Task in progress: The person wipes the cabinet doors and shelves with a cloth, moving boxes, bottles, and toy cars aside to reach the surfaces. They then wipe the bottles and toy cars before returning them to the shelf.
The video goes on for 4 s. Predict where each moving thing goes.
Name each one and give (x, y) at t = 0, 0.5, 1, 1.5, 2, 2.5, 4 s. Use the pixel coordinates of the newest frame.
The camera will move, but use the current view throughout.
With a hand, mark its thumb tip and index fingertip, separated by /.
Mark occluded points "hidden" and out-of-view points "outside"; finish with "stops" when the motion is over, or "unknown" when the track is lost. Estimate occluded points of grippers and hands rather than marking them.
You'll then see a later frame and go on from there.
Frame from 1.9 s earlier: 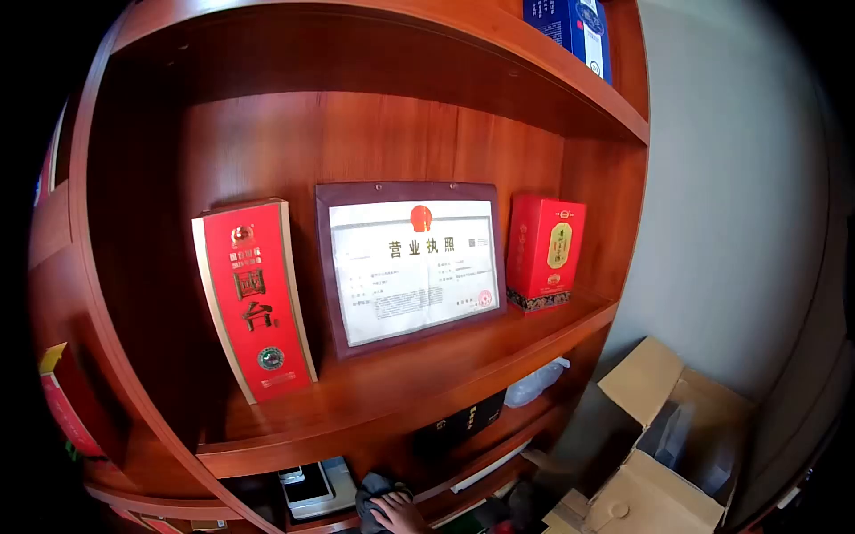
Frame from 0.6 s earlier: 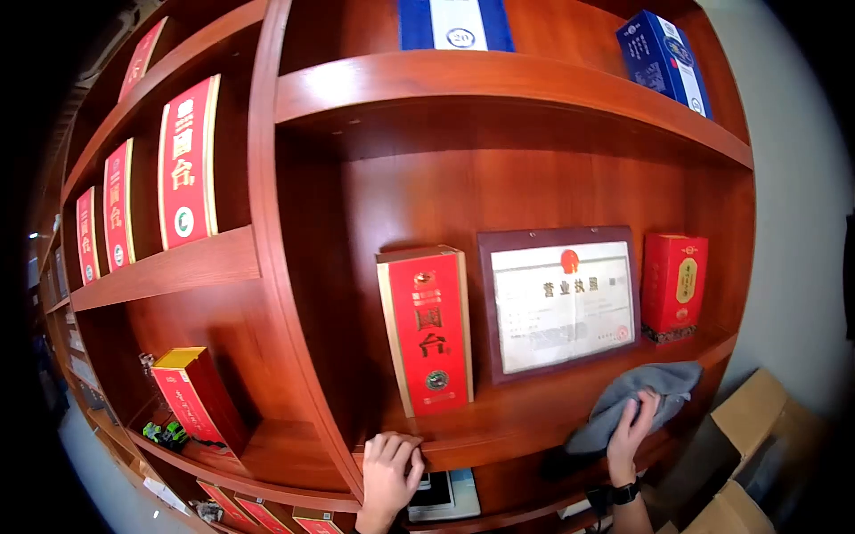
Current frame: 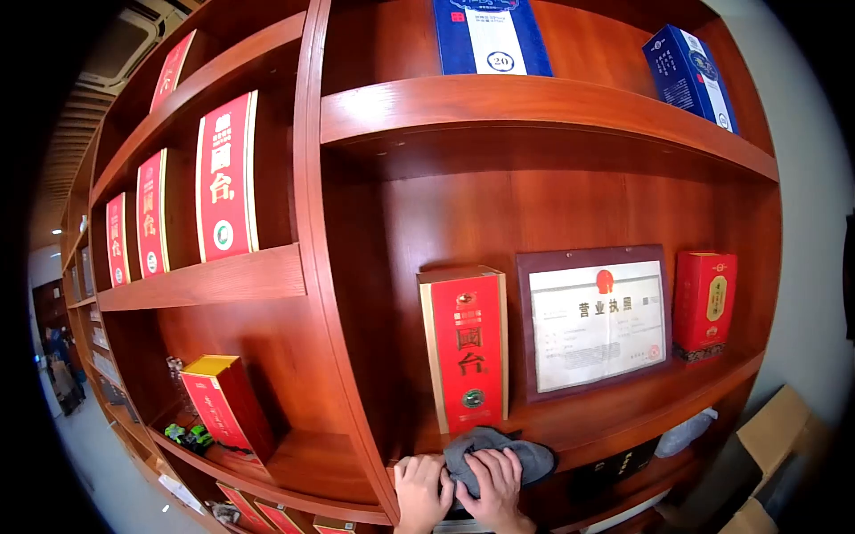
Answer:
gray and yellow cleaning cloth: (497, 457) (612, 435) (604, 445) (480, 459) (532, 453) (591, 436) (332, 500)
left hand: (447, 475)/(444, 463) (446, 476)/(447, 464) (447, 469)/(446, 461) (449, 473)/(441, 460) (442, 480)/(439, 459) (447, 475)/(446, 453) (255, 471)/(256, 468)
right hand: (460, 484)/(470, 458) (605, 443)/(619, 424) (594, 445)/(606, 428) (461, 482)/(459, 457) (527, 466)/(539, 444) (591, 449)/(603, 426) (330, 502)/(341, 494)

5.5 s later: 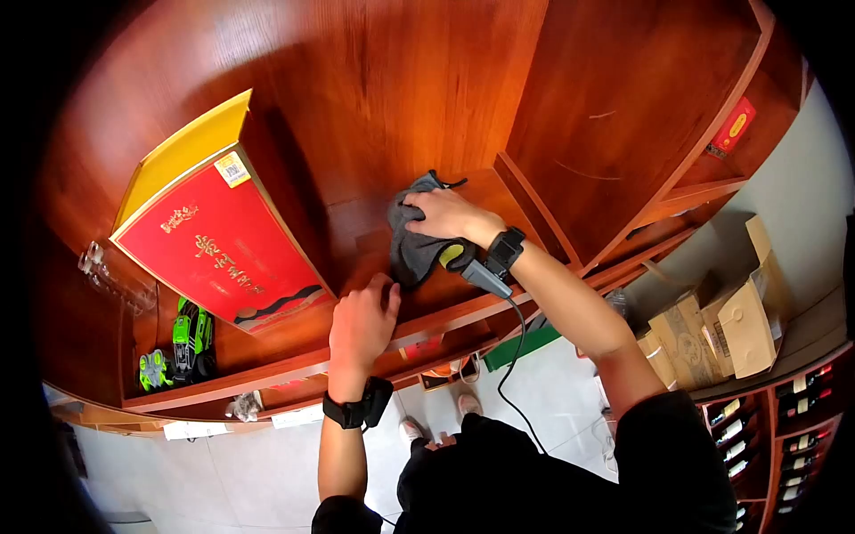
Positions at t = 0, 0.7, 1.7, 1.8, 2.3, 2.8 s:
gray and yellow cleaning cloth: (421, 234) (485, 187) (527, 212) (533, 227) (568, 252) (519, 211)
left hand: (397, 287)/(388, 287) (478, 179)/(482, 149) (537, 204)/(538, 192) (542, 213)/(545, 199) (572, 266)/(576, 255) (521, 204)/(529, 192)
right hand: (408, 227)/(408, 202) (527, 196)/(511, 193) (592, 324)/(584, 323) (594, 309)/(587, 308) (577, 280)/(593, 269) (573, 278)/(592, 276)

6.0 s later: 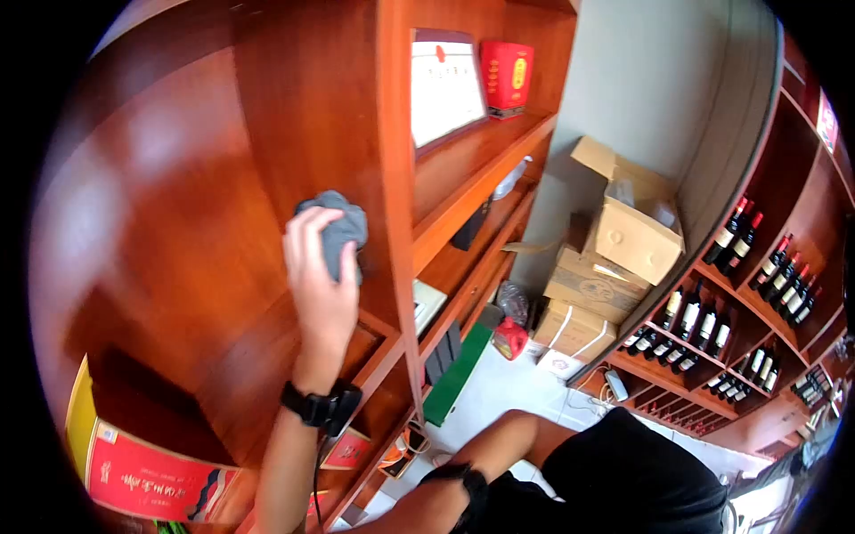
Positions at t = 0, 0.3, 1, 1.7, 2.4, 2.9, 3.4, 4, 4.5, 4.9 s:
gray and yellow cleaning cloth: (337, 230) (322, 220) (295, 237) (324, 238) (309, 144) (262, 51) (266, 201) (367, 303) (344, 339) (239, 228)
left hand: (345, 242)/(334, 216) (332, 235)/(322, 207) (322, 257)/(306, 217) (349, 278)/(363, 233) (357, 194)/(370, 139) (310, 77)/(299, 24) (292, 197)/(269, 165) (370, 300)/(335, 278) (325, 318)/(323, 320) (277, 426)/(270, 415)
right hand: outside (430, 312)/(442, 305) (407, 310)/(418, 284) (401, 313)/(424, 282) (401, 316)/(423, 285) (399, 318)/(417, 287) (395, 321)/(415, 289) (398, 320)/(414, 293) (346, 354)/(334, 310) (225, 219)/(234, 199)

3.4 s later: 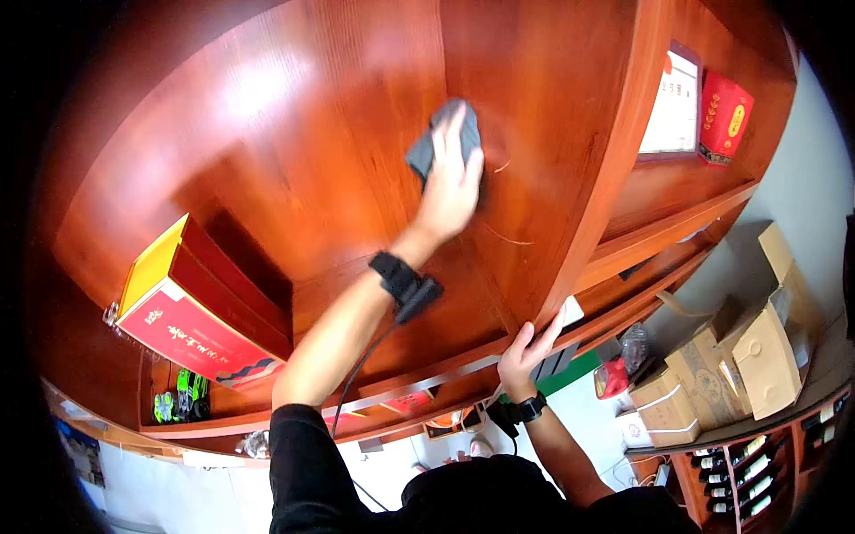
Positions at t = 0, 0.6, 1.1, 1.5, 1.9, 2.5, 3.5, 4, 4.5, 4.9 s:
gray and yellow cleaning cloth: (446, 144) (507, 294) (466, 325) (405, 160) (346, 22) (360, 51) (214, 129) (231, 189) (240, 192) (175, 161)
left hand: (477, 152)/(461, 108) (513, 293)/(489, 251) (458, 297)/(455, 294) (351, 362)/(352, 347) (324, 380)/(325, 370) (326, 375)/(322, 370) (325, 374)/(320, 373) (312, 380)/(307, 381) (205, 418)/(193, 403) (210, 420)/(203, 413)
right hand: (524, 323)/(561, 302) (529, 323)/(558, 304) (459, 337)/(470, 293) (391, 145)/(410, 128) (331, 52)/outside (359, 81)/(356, 41) (245, 106)/(194, 126) (262, 175)/(220, 185) (216, 154)/(179, 163) (166, 131)/(143, 152)

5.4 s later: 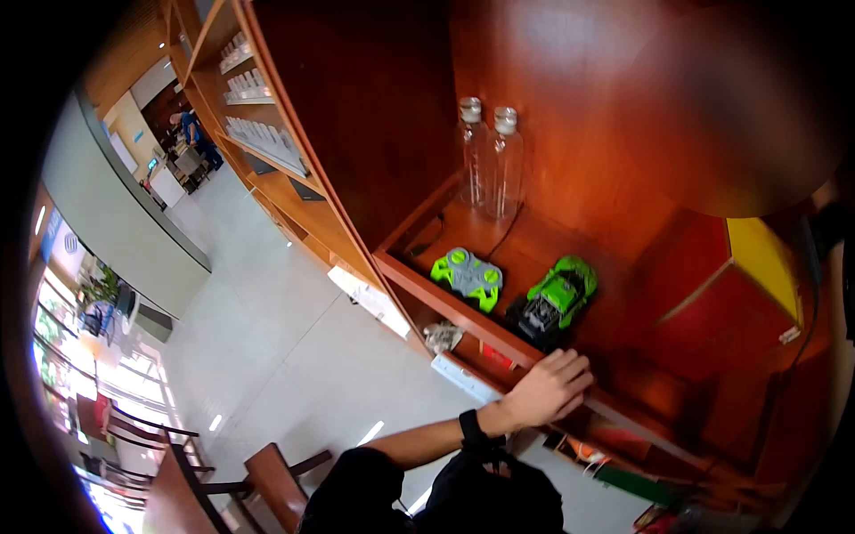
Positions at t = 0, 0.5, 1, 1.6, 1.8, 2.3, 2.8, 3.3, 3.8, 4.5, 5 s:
gray and yellow cleaning cloth: (716, 121) (594, 68) (485, 50) (578, 107) (576, 148) (495, 115) (489, 121) (491, 119) (526, 138) (536, 189) (539, 159)
left hand: (578, 396)/(588, 380) (505, 348)/(518, 341) (438, 278)/(445, 269) (441, 269)/(448, 262) (442, 268)/(450, 258) (446, 221)/(454, 196) (473, 131)/(476, 109) (488, 134)/(486, 108) (508, 144)/(505, 114) (489, 142)/(508, 116) (513, 144)/(511, 118)
right hand: (752, 96)/(712, 67) (675, 48)/(622, 24) (517, 47)/(476, 40) (610, 114)/(581, 94) (603, 153)/(580, 136) (503, 107)/(504, 84) (514, 136)/(499, 112) (515, 136)/(504, 111) (534, 139)/(548, 138) (520, 201)/(536, 193) (546, 143)/(539, 145)

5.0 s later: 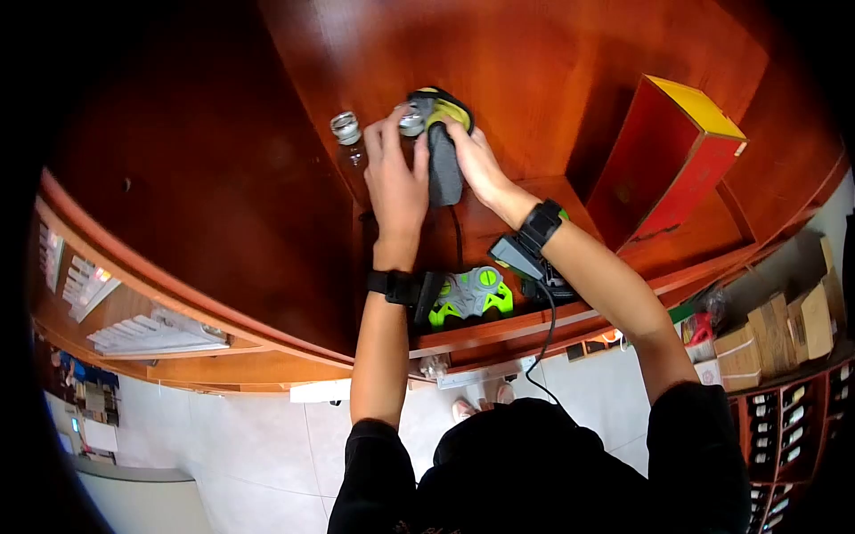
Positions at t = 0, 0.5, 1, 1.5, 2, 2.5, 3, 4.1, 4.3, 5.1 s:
gray and yellow cleaning cloth: (444, 136) (455, 167) (453, 142) (457, 147) (458, 185) (453, 141) (448, 121) (508, 97) (490, 100) (394, 182)
clear bottle with silver cap: (355, 160) (355, 160) (355, 160) (355, 160) (355, 160) (355, 160) (355, 160) (370, 174) (380, 182) (364, 194)
left hand: (424, 134)/(406, 108) (430, 142)/(404, 107) (435, 144)/(419, 107) (439, 153)/(415, 109) (433, 158)/(414, 109) (438, 169)/(413, 112) (426, 162)/(402, 107) (360, 134)/(329, 120) (374, 142)/(339, 126) (374, 174)/(347, 139)
right hand: (447, 115)/(430, 123) (464, 138)/(448, 147) (463, 115)/(439, 130) (465, 114)/(443, 126) (461, 133)/(431, 145) (453, 98)/(423, 110) (472, 81)/(452, 88) (558, 41)/(527, 46) (542, 35)/(506, 43) (391, 145)/(383, 135)

